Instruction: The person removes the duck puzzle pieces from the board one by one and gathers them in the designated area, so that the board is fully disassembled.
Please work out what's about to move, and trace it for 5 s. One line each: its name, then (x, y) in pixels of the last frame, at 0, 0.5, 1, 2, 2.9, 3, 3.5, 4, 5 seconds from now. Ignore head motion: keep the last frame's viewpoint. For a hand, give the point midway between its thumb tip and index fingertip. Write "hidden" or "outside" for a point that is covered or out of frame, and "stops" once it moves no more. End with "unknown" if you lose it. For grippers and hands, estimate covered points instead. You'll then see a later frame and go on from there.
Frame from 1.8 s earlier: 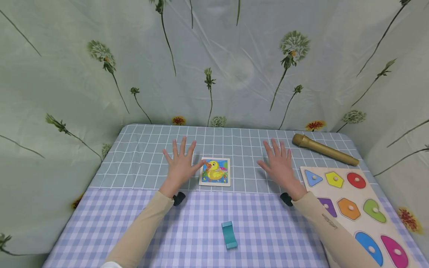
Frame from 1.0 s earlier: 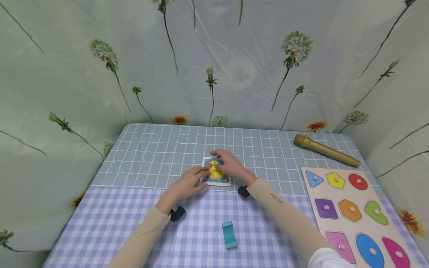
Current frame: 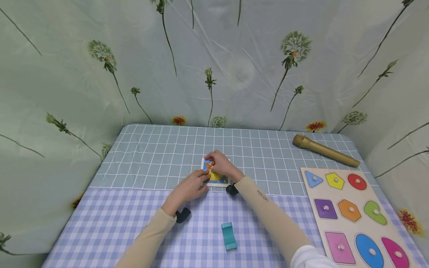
blue puzzle piece with orange duck beak: (208, 163) (208, 162) (238, 161) hidden (241, 161) stops
puzzle piece with yellow duck head: (215, 165) (215, 165) (215, 165) (215, 165) (215, 164) (216, 162) (248, 157) (248, 161) (249, 162)
left hand: (206, 182) (206, 182) (209, 181) (213, 181) (213, 181) (213, 181) (214, 181) (217, 181) (218, 181)
right hand: (207, 165) (204, 160) (235, 158) (219, 162) (213, 161) (215, 159) (249, 155) (251, 160) (220, 167)

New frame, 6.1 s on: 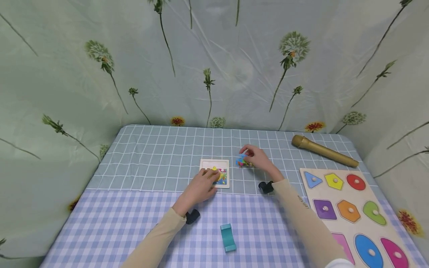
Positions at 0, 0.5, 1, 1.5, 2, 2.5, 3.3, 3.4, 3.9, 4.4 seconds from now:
blue and green corner puzzle piece: (241, 160) (258, 162) stops
pink and yellow duck tail puzzle piece: (223, 172) (223, 172) (223, 172) (223, 172) (224, 171) (226, 170) (259, 174) stops
right hand: (241, 157) (259, 161) (260, 162) (227, 169) (222, 173) (226, 168) (261, 172) (262, 172) (252, 169) (217, 172)

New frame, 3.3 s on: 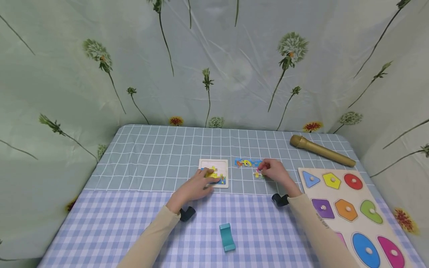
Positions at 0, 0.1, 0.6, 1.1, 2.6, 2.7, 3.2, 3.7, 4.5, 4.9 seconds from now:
yellow duck body puzzle piece: (214, 173) (214, 173) (214, 173) (213, 172) (249, 172) stops
left hand: (215, 184) (215, 184) (214, 185) (210, 187) (211, 187) (210, 187) (210, 187) (202, 186) stops
right hand: (260, 172) (260, 171) (250, 169) (216, 172) (249, 168) (249, 168) (248, 169) (214, 171) (206, 171) (206, 169)

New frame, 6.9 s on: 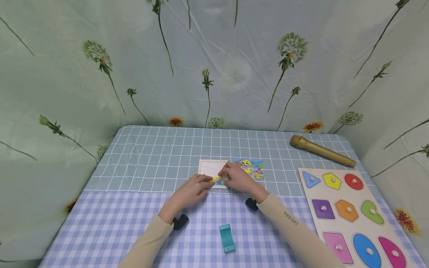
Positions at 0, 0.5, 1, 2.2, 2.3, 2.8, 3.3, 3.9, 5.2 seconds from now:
blue water corner puzzle piece: (221, 181) (221, 180) (221, 180) (260, 185) stops
right hand: (219, 180) (220, 180) (222, 177) (261, 181) (259, 181) (221, 180) (214, 180) (226, 176) (233, 181)

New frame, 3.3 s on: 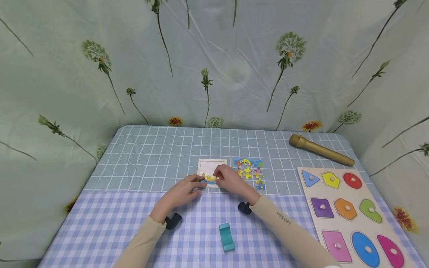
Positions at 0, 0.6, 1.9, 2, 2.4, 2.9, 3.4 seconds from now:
yellow and blue duck belly puzzle piece: (212, 179) (223, 177) hidden hidden (249, 183) (249, 183) hidden
blue, green and yellow corner puzzle piece: (204, 178) (204, 178) (204, 178) (204, 178) (204, 178) (203, 180) (217, 177)
right hand: (213, 179) (225, 175) (232, 180) (224, 179) (204, 178) (203, 177) (216, 172)

